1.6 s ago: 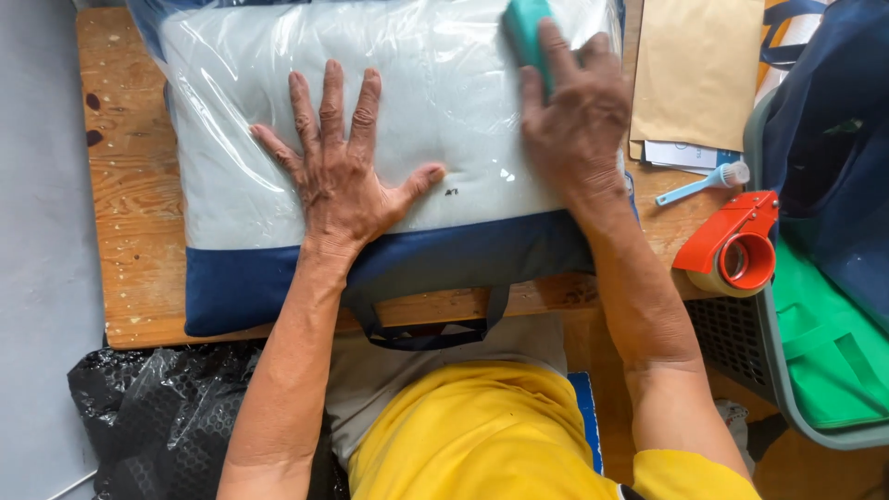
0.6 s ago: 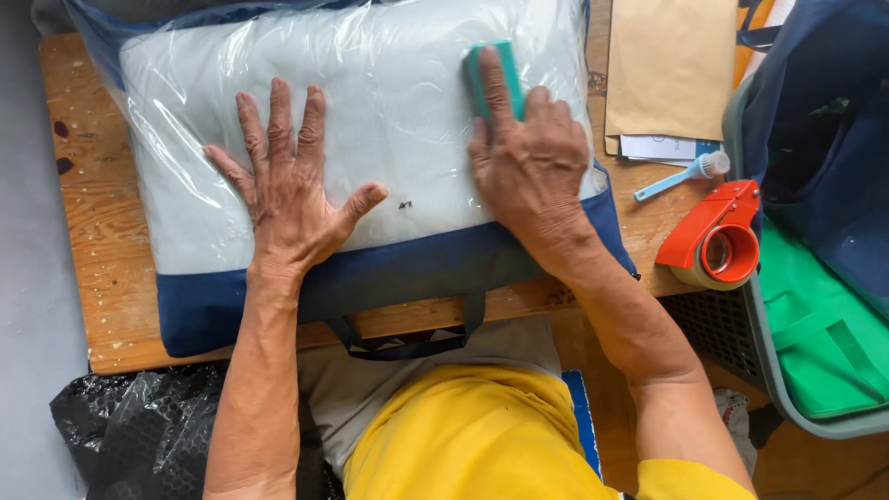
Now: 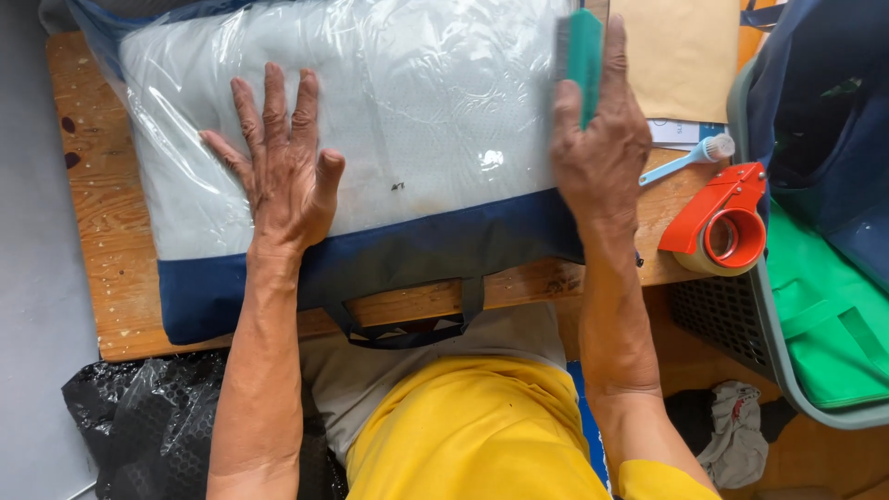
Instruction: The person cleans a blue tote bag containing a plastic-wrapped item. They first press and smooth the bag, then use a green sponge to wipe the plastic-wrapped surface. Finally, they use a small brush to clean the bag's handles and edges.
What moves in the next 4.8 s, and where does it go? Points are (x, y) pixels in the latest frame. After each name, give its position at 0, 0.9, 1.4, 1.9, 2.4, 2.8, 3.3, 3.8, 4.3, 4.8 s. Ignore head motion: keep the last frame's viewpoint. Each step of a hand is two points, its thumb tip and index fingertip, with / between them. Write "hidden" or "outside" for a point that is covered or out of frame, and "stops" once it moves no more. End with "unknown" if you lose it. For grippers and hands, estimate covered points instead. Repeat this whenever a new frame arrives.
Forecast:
green sponge-like block brush: (579, 67) (595, 107) (413, 155) (580, 123) (383, 177) (544, 134) (582, 136) (610, 134) (521, 129) (520, 179)
left hand: (335, 157)/(305, 71) (339, 140)/(306, 66) (337, 140)/(301, 65) (384, 140)/(307, 58) (337, 112)/(301, 48) (346, 111)/(297, 47) (355, 119)/(307, 55) (354, 119)/(299, 58) (343, 113)/(298, 54) (345, 113)/(299, 51)
right hand: (575, 82)/(627, 25) (596, 121)/(611, 90) (424, 194)/(399, 137) (578, 140)/(593, 97) (383, 217)/(375, 162) (520, 159)/(549, 106) (573, 154)/(609, 105) (600, 154)/(632, 106) (503, 162)/(552, 110) (499, 207)/(524, 159)

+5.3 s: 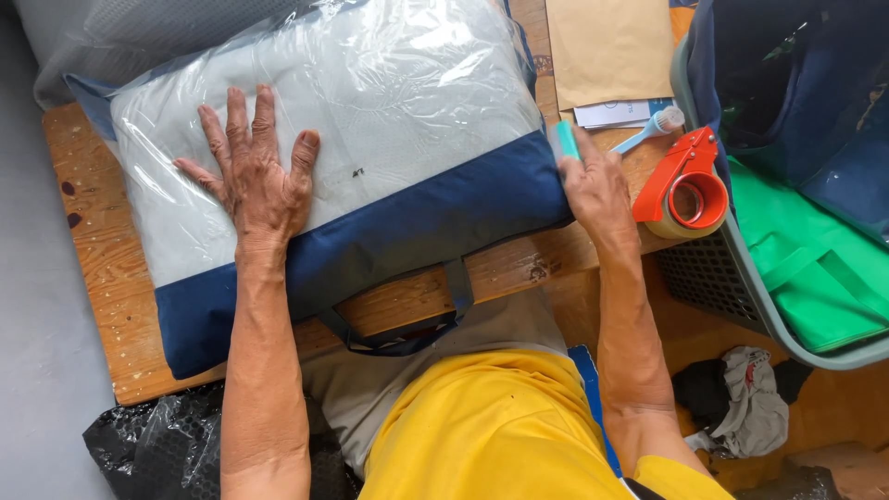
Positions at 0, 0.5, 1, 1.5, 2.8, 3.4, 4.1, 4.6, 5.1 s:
green sponge-like block brush: (565, 144) (580, 173) (356, 251) (449, 231) (543, 110) (599, 244) (348, 172) (138, 134) (67, 193)
left hand: (311, 132)/(265, 89) (302, 126)/(259, 82) (355, 273)/(313, 162) (368, 270)/(311, 154) (375, 259)/(310, 172) (369, 256)/(308, 170) (374, 204)/(322, 148) (173, 144)/(103, 117) (75, 197)/(21, 195)
right hand: (570, 158)/(575, 118) (571, 197)/(615, 144) (371, 268)/(365, 237) (435, 249)/(474, 217) (542, 116)/(559, 78) (602, 262)/(617, 208) (359, 111)/(346, 83) (368, 106)/(353, 53) (375, 98)/(352, 56)

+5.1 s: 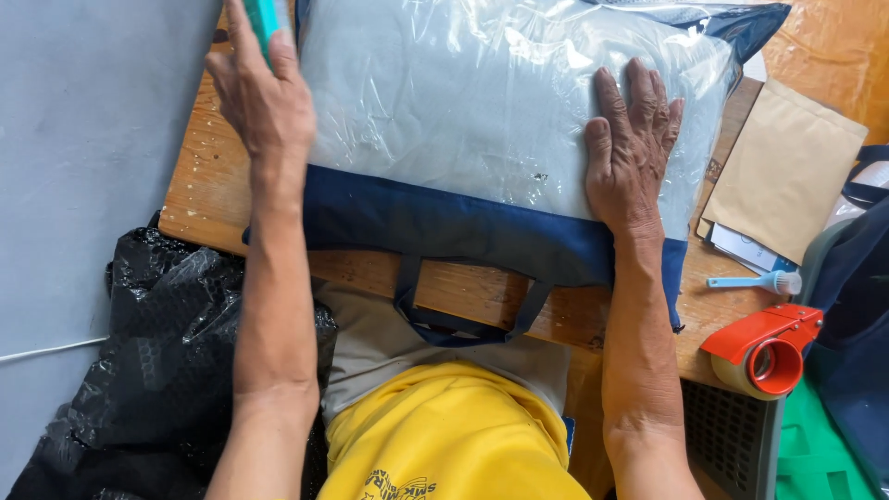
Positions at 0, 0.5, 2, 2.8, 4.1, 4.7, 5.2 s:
green sponge-like block brush: (267, 22) (462, 89) (277, 109) (287, 139) (238, 169) (440, 211) (200, 175)
left hand: (273, 31)/outside (482, 118)/(459, 59) (282, 113)/(258, 97) (314, 148)/(257, 122) (250, 171)/(204, 158) (459, 227)/(420, 213) (208, 185)/(172, 175)

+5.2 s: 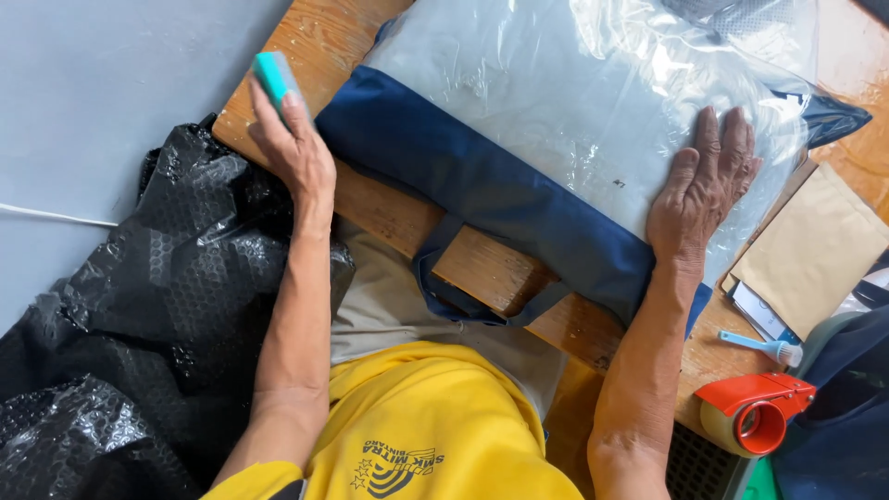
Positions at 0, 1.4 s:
green sponge-like block brush: (278, 86) (322, 101)
left hand: (284, 99)/(250, 78) (329, 114)/(296, 90)

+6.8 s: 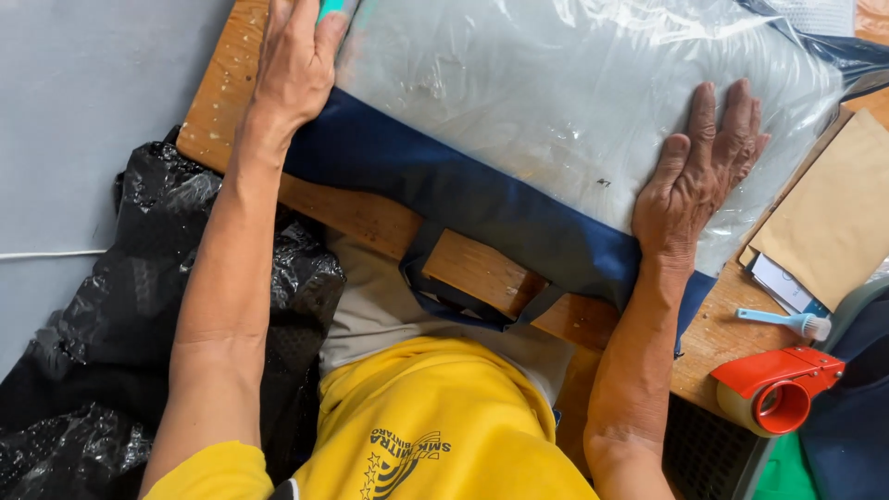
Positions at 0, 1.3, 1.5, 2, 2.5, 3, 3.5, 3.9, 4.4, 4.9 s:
green sponge-like block brush: (333, 10) (450, 284) (484, 267) (562, 310) (778, 300) (813, 251) stops
small light blue brush: (785, 321) (785, 321) (785, 321) (785, 321) (785, 321) (785, 321) (736, 306) (835, 315) (451, 240) (454, 229)
blue and clear plastic tote bag with white contents: (567, 111) (567, 111) (567, 111) (518, 126) (534, 103) (555, 106) (562, 109) (554, 102) (553, 133) (543, 144)
left hand: (325, 37)/outside (325, 266)/(293, 224) (354, 252)/(322, 212) (420, 208)/(409, 197) (454, 186)/(460, 200) (457, 197)/(461, 208) (445, 208)/(434, 211) (437, 212)/(440, 212) (440, 235)/(447, 228) (385, 225)/(452, 217)
right hand: (684, 135)/(705, 88) (468, 307)/(467, 272) (493, 290)/(509, 255) (565, 333)/(583, 308) (751, 312)/(796, 311) (782, 268)/(814, 265) (778, 295)/(791, 306) (798, 316)/(841, 319) (474, 264)/(461, 234) (471, 260)/(455, 231)

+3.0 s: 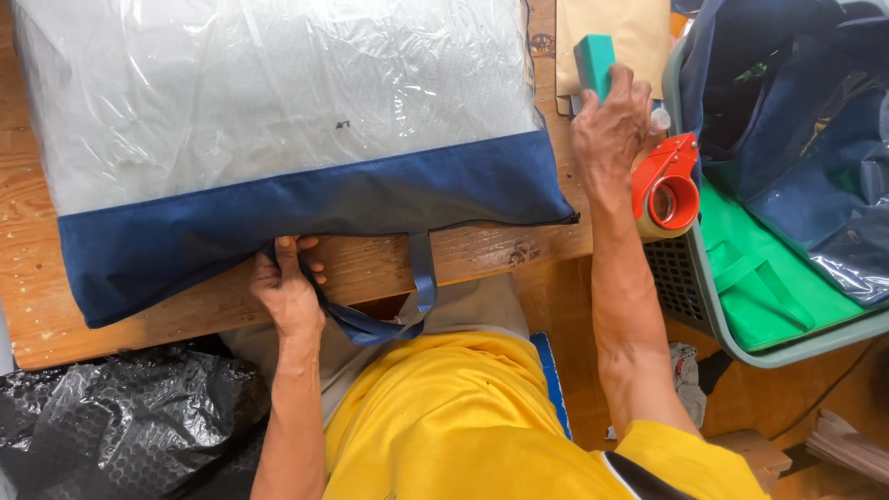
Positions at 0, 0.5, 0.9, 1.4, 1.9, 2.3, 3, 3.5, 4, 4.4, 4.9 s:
small light blue brush: (658, 121) (597, 150) (651, 104) (279, 281) (274, 271) (286, 291) (338, 358) (338, 339) (324, 299) (312, 296) (335, 306)
blue and clear plastic tote bag with white contents: (292, 108) (295, 107) (287, 106) (304, 132) (299, 147) (300, 150) (300, 155) (296, 156) stops
left hand: (283, 236)/(299, 242) (278, 254)/(273, 262) (279, 260)/(283, 258) (292, 277)/(293, 267) (230, 307)/(287, 256) (239, 293)/(290, 257) (256, 291)/(277, 244) (254, 278)/(262, 231) (256, 271)/(266, 223) (248, 271)/(290, 229) (224, 272)/(262, 230)
right hand: (591, 97)/(608, 78) (616, 118)/(631, 120) (627, 126)/(654, 105) (315, 285)/(279, 271) (310, 283)/(272, 272) (320, 300)/(281, 290) (358, 344)/(324, 347) (368, 333)/(328, 332) (337, 313)/(321, 291) (325, 305)/(305, 294) (356, 310)/(335, 305)

